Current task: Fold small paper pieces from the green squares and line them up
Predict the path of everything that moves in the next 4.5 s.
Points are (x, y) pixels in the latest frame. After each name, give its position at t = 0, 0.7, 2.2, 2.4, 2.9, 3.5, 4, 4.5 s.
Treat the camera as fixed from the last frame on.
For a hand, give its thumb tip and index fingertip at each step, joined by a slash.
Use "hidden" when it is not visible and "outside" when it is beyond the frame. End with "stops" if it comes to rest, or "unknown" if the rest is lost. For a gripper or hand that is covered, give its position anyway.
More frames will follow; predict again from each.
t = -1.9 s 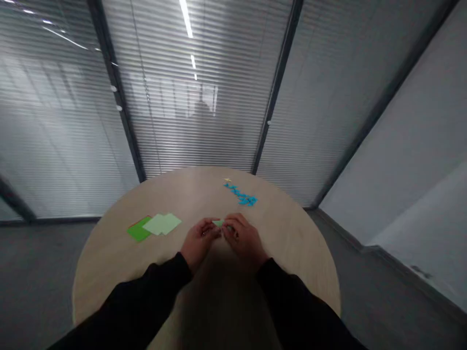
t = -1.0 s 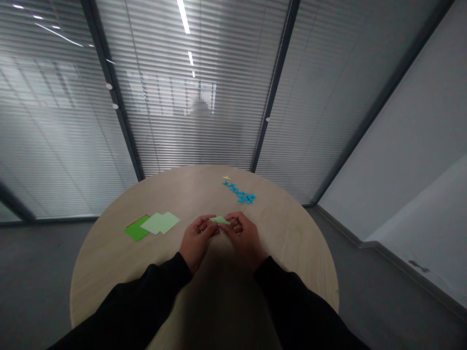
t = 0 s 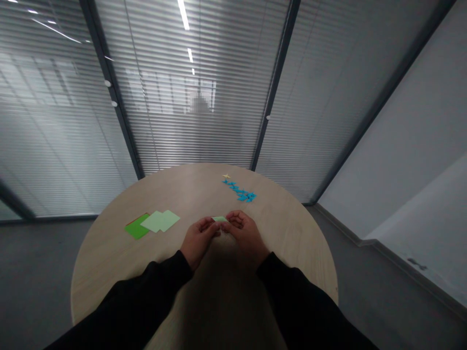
right hand: (222, 224)/(227, 219) (221, 224)/(223, 224) (223, 223)/(219, 224) (223, 223)/(222, 223) (221, 228)/(222, 227) stops

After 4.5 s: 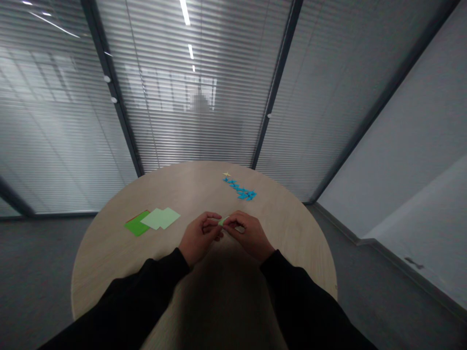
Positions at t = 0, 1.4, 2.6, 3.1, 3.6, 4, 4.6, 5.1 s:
left hand: (225, 227)/(220, 219) (226, 228)/(216, 221) (226, 227)/(224, 233) (224, 227)/(221, 234) (222, 224)/(220, 224) (220, 223)/(218, 222) (221, 222)/(216, 222) (222, 223)/(217, 214)

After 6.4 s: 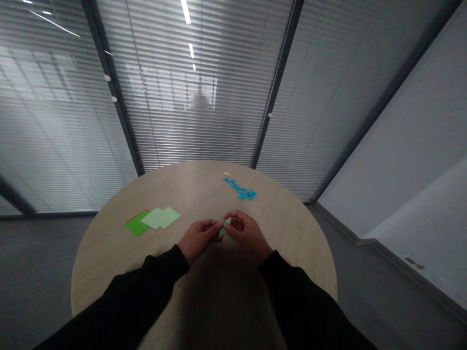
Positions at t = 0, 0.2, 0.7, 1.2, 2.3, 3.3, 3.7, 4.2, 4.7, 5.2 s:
small folded pale green paper: (225, 227) (225, 224) (223, 222) (223, 222) (224, 219) (227, 221) (223, 217) (225, 219) (222, 217) (221, 217)
left hand: (225, 225)/(224, 230) (224, 223)/(223, 227) (224, 224)/(224, 224) (225, 224)/(225, 227) (225, 225)/(222, 231) (227, 225)/(225, 233) (225, 223)/(224, 227) (223, 222)/(221, 221) stops
right hand: (224, 226)/(225, 221) (224, 222)/(230, 220) (225, 222)/(226, 220) (223, 223)/(228, 223) (223, 223)/(224, 223) (224, 221)/(230, 229) (225, 224)/(226, 223) (225, 224)/(227, 225) (224, 221)/(225, 220) (224, 221)/(223, 221)

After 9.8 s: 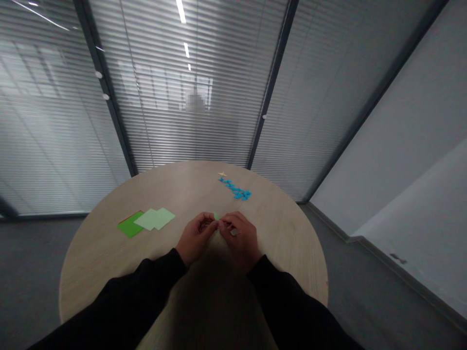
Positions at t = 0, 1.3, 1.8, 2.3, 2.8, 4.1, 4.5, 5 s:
right hand: (220, 222)/(219, 225) (221, 225)/(223, 226) (217, 226)/(220, 230) (217, 226)/(220, 233) (215, 228)/(218, 234) (222, 223)/(220, 220) stops

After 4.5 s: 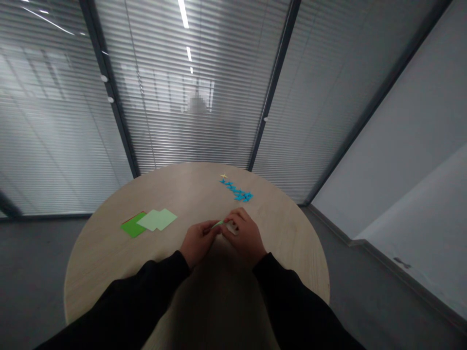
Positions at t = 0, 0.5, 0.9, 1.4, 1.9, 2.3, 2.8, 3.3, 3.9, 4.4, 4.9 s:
left hand: (223, 226)/(228, 226) (221, 224)/(221, 220) (220, 223)/(220, 220) (223, 224)/(225, 219) (221, 222)/(222, 217) (219, 220)/(221, 216) (219, 220)/(218, 219) (220, 221)/(220, 225) (220, 223)/(219, 227) (218, 224)/(216, 227) (219, 223)/(219, 223)
right hand: (222, 226)/(224, 224) (223, 223)/(221, 222) (222, 224)/(221, 222) (222, 225)/(221, 225) (222, 226)/(216, 226) (221, 229)/(214, 227) (218, 224)/(220, 222) (219, 223)/(221, 221) (218, 226)/(218, 223) (217, 227)/(221, 227) (221, 224)/(222, 222)

